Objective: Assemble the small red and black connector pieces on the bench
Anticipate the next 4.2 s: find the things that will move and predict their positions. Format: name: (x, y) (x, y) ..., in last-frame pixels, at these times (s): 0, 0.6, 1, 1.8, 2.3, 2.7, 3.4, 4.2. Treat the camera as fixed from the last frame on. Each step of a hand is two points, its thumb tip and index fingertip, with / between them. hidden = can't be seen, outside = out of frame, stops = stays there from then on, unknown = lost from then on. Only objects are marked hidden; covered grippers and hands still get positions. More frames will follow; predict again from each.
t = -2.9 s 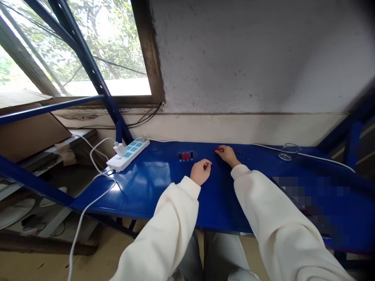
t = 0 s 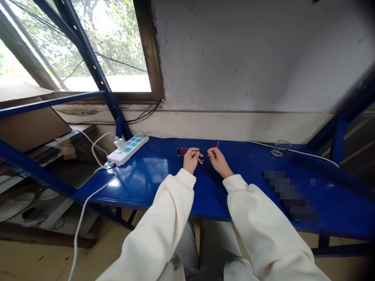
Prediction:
black connector piece: (200, 151) (201, 151) (197, 152) (200, 154) (202, 156) (209, 153) (213, 147) (213, 148)
clear plastic sleeve: hidden hidden (205, 152) (202, 152) (207, 154) (214, 154) (217, 147) (218, 148)
right hand: (209, 152)/(208, 153) (209, 151)/(209, 156) (208, 153)/(208, 156) (204, 156)/(203, 158) (202, 158)/(203, 161) (208, 155)/(210, 157) (213, 149)/(215, 151) (217, 151)/(218, 151)

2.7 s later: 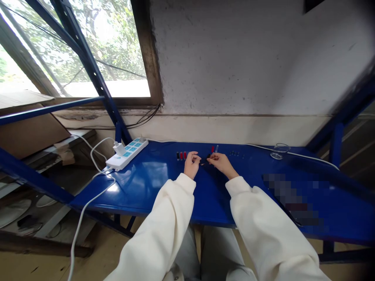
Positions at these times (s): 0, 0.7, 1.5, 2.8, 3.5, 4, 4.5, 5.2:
red connector piece: (185, 155) (185, 155) (185, 155) hidden (199, 155) (202, 156) (200, 155) (202, 160)
clear plastic sleeve: (213, 158) (217, 151) stops
clear plastic sleeve: hidden hidden hidden hidden hidden hidden (210, 151) (204, 158)
left hand: (199, 158)/(198, 154) (202, 161)/(203, 156) (202, 161)/(204, 158) (192, 160)/(185, 148) (198, 153)/(199, 154) (202, 155)/(203, 154) (197, 152)/(198, 155) (201, 155)/(202, 156)
right hand: (208, 159)/(210, 161) (213, 153)/(214, 154) (216, 154)/(217, 155) (211, 155)/(212, 157) (208, 156)/(207, 163) (209, 154)/(210, 163) (217, 151)/(212, 158) (201, 162)/(201, 163)

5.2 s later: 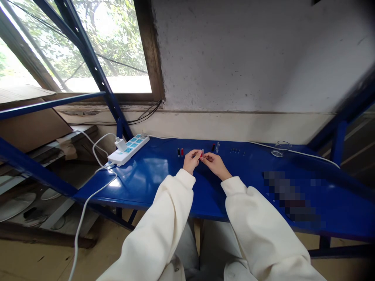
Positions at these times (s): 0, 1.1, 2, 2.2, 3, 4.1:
red connector piece: (202, 156) (214, 149) stops
red connector piece: (182, 152) (182, 152) (182, 152) (182, 152) (189, 154) (200, 153)
clear plastic sleeve: (204, 155) hidden (218, 150) (218, 150) (217, 149) hidden
left hand: (201, 151)/(202, 152) (207, 159)/(208, 160) (206, 162)/(209, 162) (199, 158)/(198, 151) (189, 153)/(190, 151) (197, 150)/(198, 152)
right hand: (201, 158)/(202, 160) (213, 152)/(215, 153) (216, 153)/(218, 154) (216, 153)/(218, 154) (213, 154)/(215, 157) (216, 147)/(213, 156)

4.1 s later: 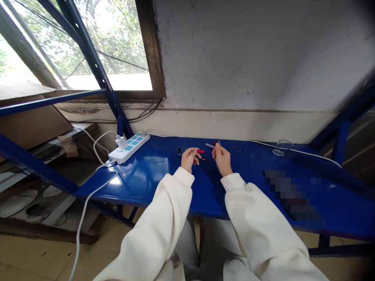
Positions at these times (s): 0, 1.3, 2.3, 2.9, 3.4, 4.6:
red connector piece: (200, 151) (218, 151) (214, 151) (214, 151) (214, 151) hidden
black connector piece: (179, 151) (179, 151) (179, 151) (179, 151) hidden (201, 152)
clear plastic sleeve: (210, 145) (221, 153) (219, 152) (218, 150) (218, 150) hidden
left hand: (198, 149)/(199, 150) (203, 155)/(204, 155) (204, 158)/(206, 157) (182, 147)/(171, 143) (180, 147)/(175, 148) (200, 149)/(201, 147)
right hand: (217, 146)/(213, 154) (216, 154)/(217, 155) (218, 155)/(219, 155) (216, 153)/(219, 156) (217, 153)/(221, 156) (207, 151)/(207, 157)

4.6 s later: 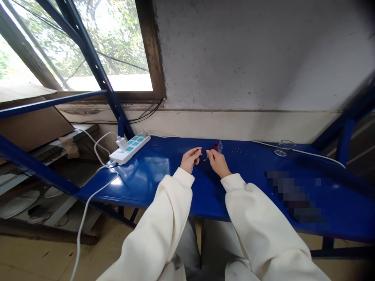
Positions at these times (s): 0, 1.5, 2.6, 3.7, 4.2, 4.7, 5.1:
black connector piece: (202, 153) (198, 154) (203, 154) (193, 154) (198, 152) (202, 155) (203, 156)
clear plastic sleeve: hidden hidden hidden (201, 153) (202, 151) (206, 158) (210, 157)
left hand: (201, 150)/(202, 148) (198, 148)/(198, 153) (202, 150)/(201, 151) (191, 146)/(192, 156) (197, 148)/(195, 154) (202, 151)/(198, 156) (203, 153)/(199, 157)
right hand: (208, 152)/(208, 158) (208, 153)/(205, 153) (209, 151)/(208, 158) (204, 155)/(203, 156) (205, 154)/(205, 154) (201, 160)/(203, 161) (201, 161)/(204, 163)

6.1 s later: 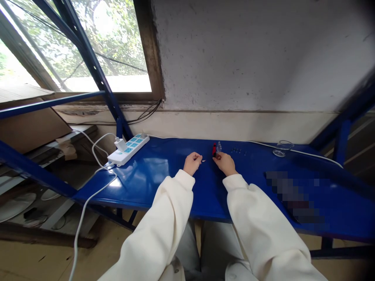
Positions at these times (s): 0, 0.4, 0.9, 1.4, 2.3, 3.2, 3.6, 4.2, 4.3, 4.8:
black connector piece: (215, 156) (215, 156) (214, 156) (209, 155) (201, 155) (206, 160) (203, 157) (203, 156) (203, 156) (201, 154)
left hand: (202, 156)/(201, 160) (202, 157)/(201, 160) (204, 158)/(203, 162) (212, 162)/(216, 151) (204, 154)/(204, 153) (210, 157)/(213, 151) (208, 155)/(208, 153) (207, 155)/(207, 153) (207, 154)/(207, 153) (207, 154)/(205, 158)
right hand: (215, 158)/(216, 159) (215, 158)/(216, 159) (217, 159)/(221, 160) (218, 160)/(221, 159) (211, 160)/(212, 160) (211, 159)/(213, 159) (211, 158)/(211, 158) (208, 159)/(210, 160) stops

